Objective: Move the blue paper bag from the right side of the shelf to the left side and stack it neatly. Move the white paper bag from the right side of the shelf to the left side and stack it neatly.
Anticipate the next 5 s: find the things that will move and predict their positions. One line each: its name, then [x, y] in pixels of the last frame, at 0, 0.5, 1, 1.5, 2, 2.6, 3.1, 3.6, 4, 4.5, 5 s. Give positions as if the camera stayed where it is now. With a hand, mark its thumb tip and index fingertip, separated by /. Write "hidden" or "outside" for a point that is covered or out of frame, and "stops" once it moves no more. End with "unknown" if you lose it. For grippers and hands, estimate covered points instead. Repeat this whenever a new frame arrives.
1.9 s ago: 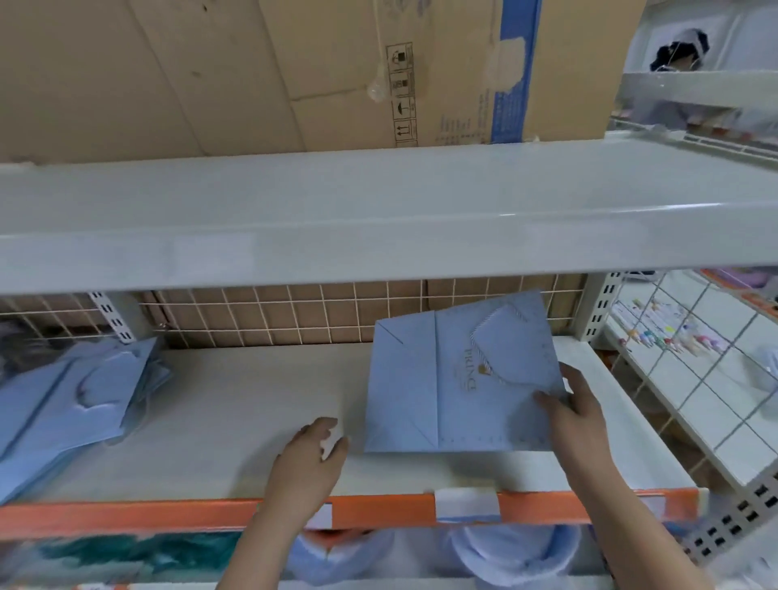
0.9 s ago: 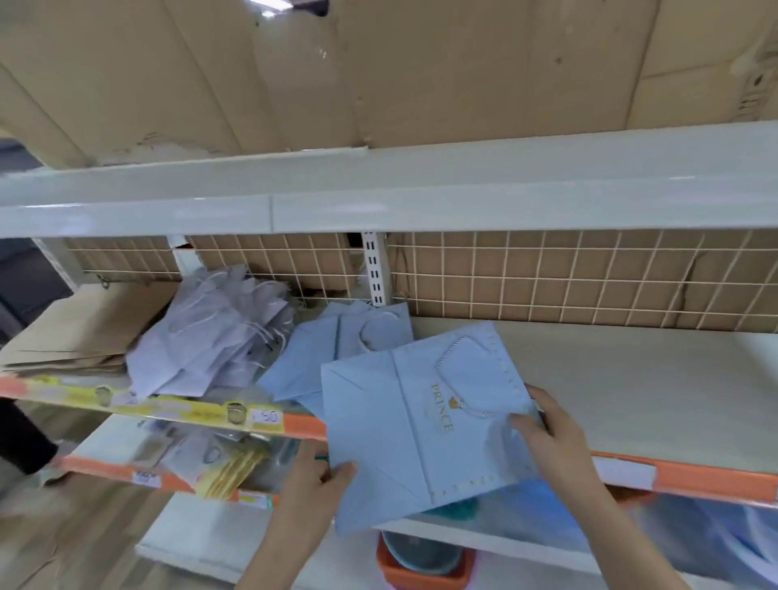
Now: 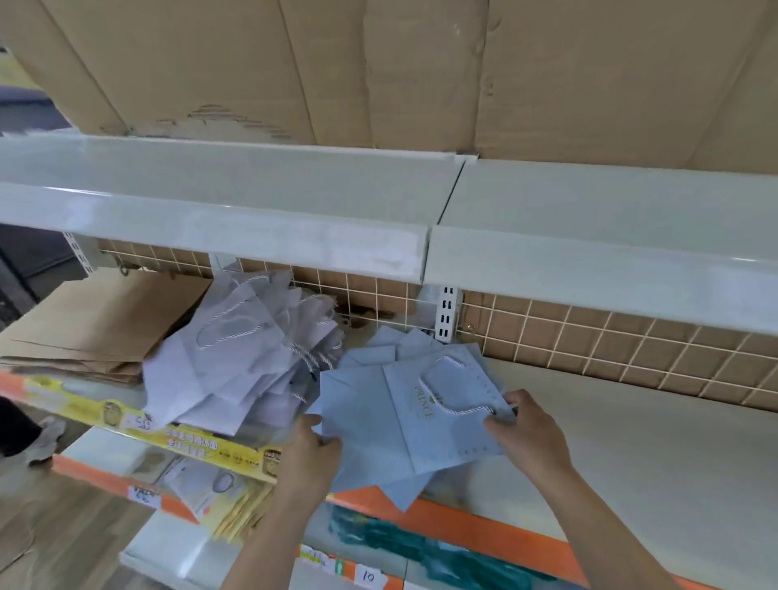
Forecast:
blue PRINCE paper bag: [411, 416] [408, 406] [419, 416] [463, 432] [462, 428] [463, 385] [437, 396] [443, 416] [478, 422] [492, 424] [492, 424]
stack of blue paper bags: [395, 355] [395, 355] [400, 422] [420, 426] [455, 437] [462, 391] [447, 368] [442, 425] [478, 430] [492, 432] [492, 432]
left hand: [331, 440]/[324, 418] [369, 409]/[342, 392] [405, 379]/[381, 344] [400, 366]/[382, 363] [427, 373]/[418, 387] [429, 350]/[410, 331] [395, 398]/[383, 358] [409, 420]/[392, 395] [443, 442]/[415, 391] [353, 363]/[353, 354] [220, 326]/[202, 316]
right hand: [491, 418]/[498, 402] [480, 425]/[493, 404] [448, 436]/[458, 469] [525, 442]/[530, 441] [507, 440]/[537, 426] [505, 399]/[527, 369] [480, 411]/[496, 378] [484, 430]/[508, 423] [516, 442]/[528, 416] [421, 396]/[426, 374] [260, 372]/[264, 388]

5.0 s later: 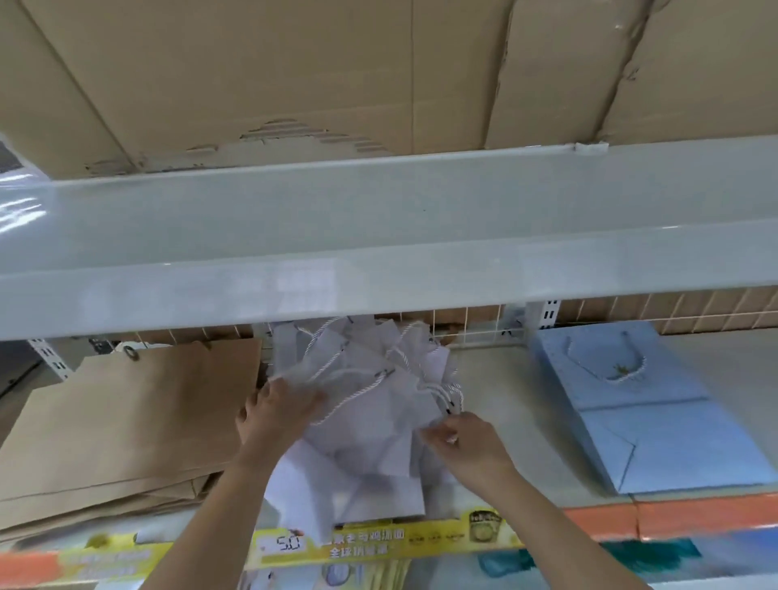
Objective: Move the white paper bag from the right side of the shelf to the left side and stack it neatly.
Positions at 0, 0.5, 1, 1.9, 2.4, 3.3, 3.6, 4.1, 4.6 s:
bunch of translucent white bags: [359, 420] [359, 438] [375, 424] [372, 420] [396, 421] [423, 421] [420, 422] [401, 402] [391, 411]
left hand: [323, 388]/[281, 382] [354, 383]/[326, 374] [356, 387]/[323, 367] [337, 381]/[294, 389] [353, 381]/[316, 375] [345, 417]/[347, 425] [378, 379]/[367, 400] [354, 344]/[343, 322] [362, 368]/[335, 342]
right hand: [420, 426]/[423, 443] [417, 406]/[428, 438] [424, 388]/[453, 358] [416, 410]/[433, 394] [448, 400]/[468, 370] [511, 389]/[514, 383] [456, 413]/[486, 388] [443, 369]/[455, 326] [426, 386]/[440, 331]

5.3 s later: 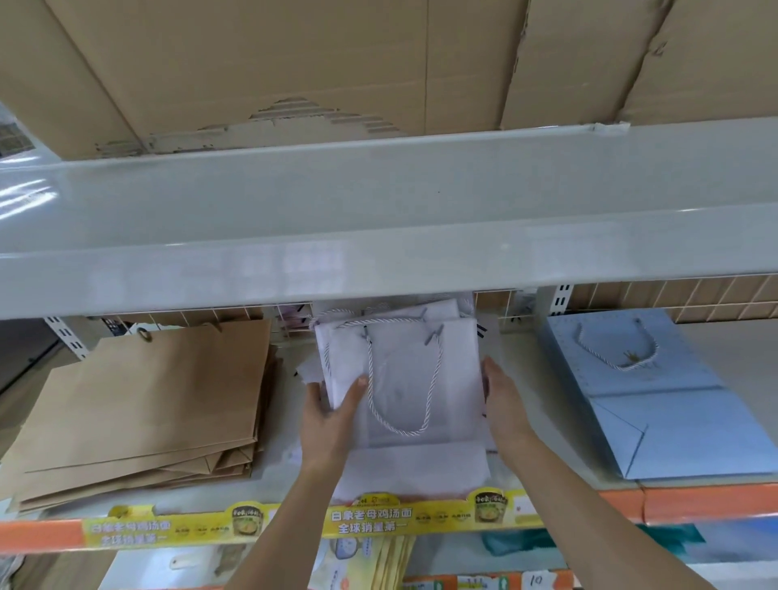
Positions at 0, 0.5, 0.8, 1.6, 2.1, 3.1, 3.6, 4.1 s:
bunch of translucent white bags: [404, 401] [408, 403] [410, 405] [396, 397] [376, 398] [378, 397] [376, 404] [359, 412]
left hand: [362, 378]/[346, 394] [382, 392]/[344, 398] [383, 400]/[361, 408] [336, 387]/[331, 388] [354, 393]/[334, 385] [340, 395]/[346, 375] [347, 398]/[339, 364] [322, 398]/[330, 379]
right hand: [481, 363]/[461, 377] [502, 361]/[492, 343] [557, 362]/[544, 331] [490, 402]/[505, 394] [474, 389]/[502, 389] [455, 385]/[431, 356] [442, 389]/[425, 387] [495, 358]/[476, 334]

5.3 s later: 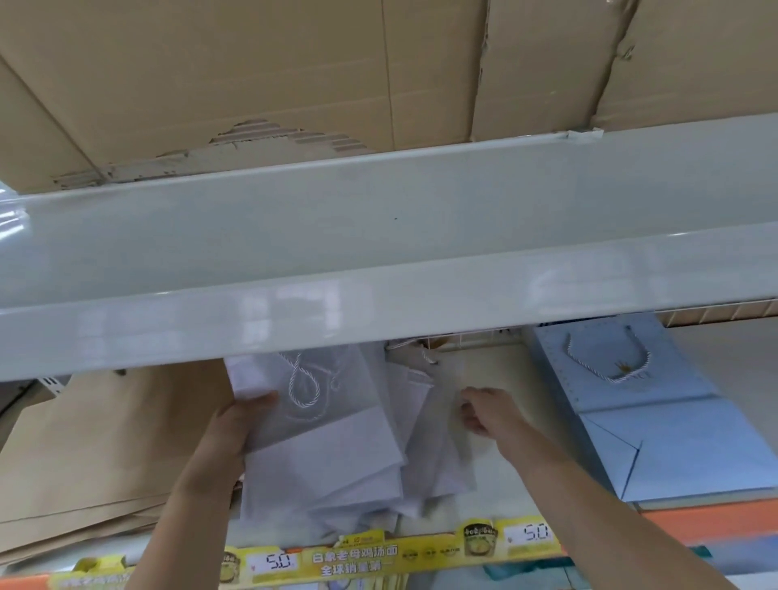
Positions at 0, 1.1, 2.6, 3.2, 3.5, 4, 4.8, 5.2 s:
bunch of translucent white bags: [328, 432] [412, 428] [453, 437] [442, 435] [430, 432] [451, 439] [518, 414] [520, 418]
left hand: [280, 401]/[289, 393] [308, 394]/[313, 422] [350, 434]/[345, 432] [335, 403]/[340, 401] [349, 381]/[358, 379] [328, 399]/[344, 399] [337, 399]/[331, 399] [362, 417]/[355, 431]
right hand: [459, 401]/[459, 409] [448, 411]/[447, 399] [483, 404]/[493, 399] [469, 419]/[467, 402] [467, 417]/[462, 404] [490, 407]/[481, 404] [538, 404]/[514, 394] [542, 411]/[523, 405]

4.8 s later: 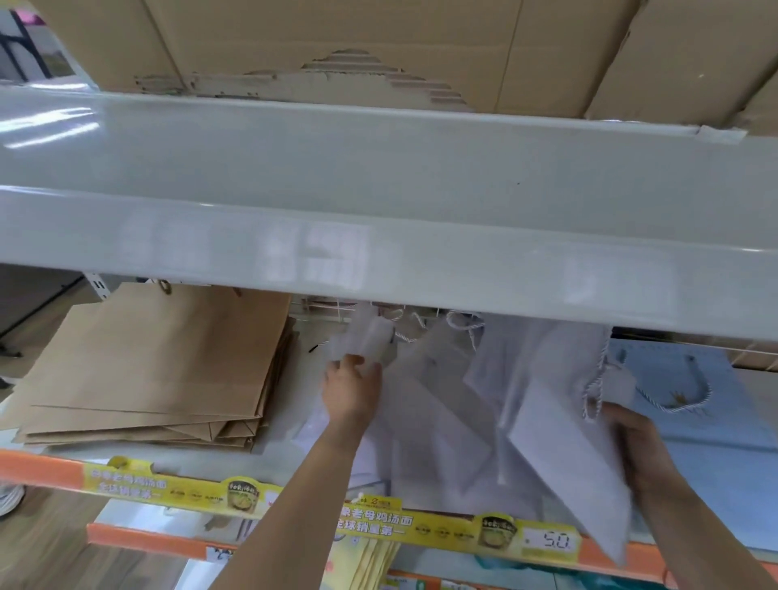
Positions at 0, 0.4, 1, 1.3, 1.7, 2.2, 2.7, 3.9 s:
bunch of translucent white bags: [559, 420] [560, 424] [514, 426] [537, 428] [489, 426] [562, 416] [471, 423] [487, 410]
left hand: [373, 363]/[364, 362] [396, 387]/[386, 398] [482, 401]/[465, 377] [428, 358]/[421, 375] [424, 359]/[413, 355] [381, 391]/[341, 372] [366, 386]/[357, 381] [351, 378]/[324, 376]
right hand: [585, 415]/[558, 399] [587, 423]/[566, 412] [543, 404]/[530, 402] [575, 409]/[553, 395] [517, 412]/[508, 401] [605, 399]/[582, 381] [509, 401]/[501, 382] [525, 381]/[512, 365]

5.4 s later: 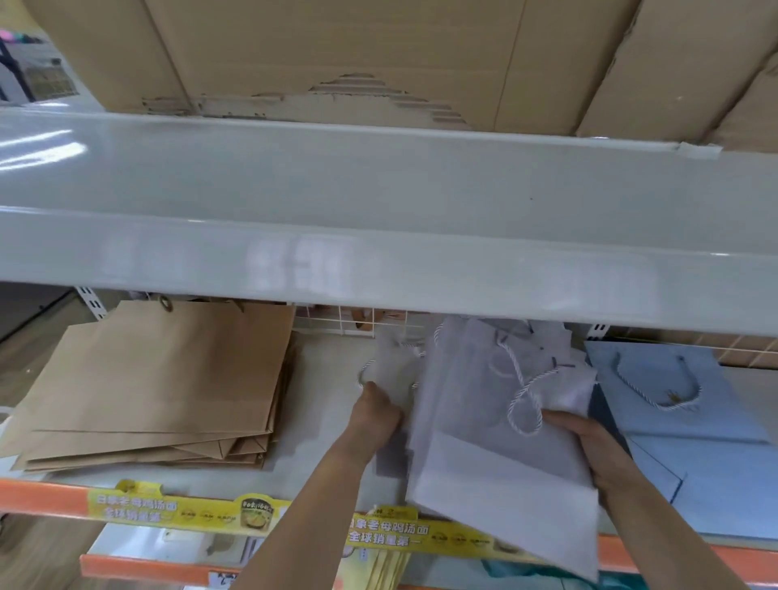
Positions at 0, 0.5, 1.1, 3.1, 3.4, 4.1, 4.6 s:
bunch of translucent white bags: [501, 435] [450, 423] [461, 382] hidden [464, 399] [468, 413] [467, 417]
left hand: [391, 413]/[387, 404] [416, 388]/[415, 381] [421, 368]/[425, 336] unknown
right hand: [539, 421]/[524, 410] [471, 401]/[469, 376] [504, 362]/[504, 318] unknown

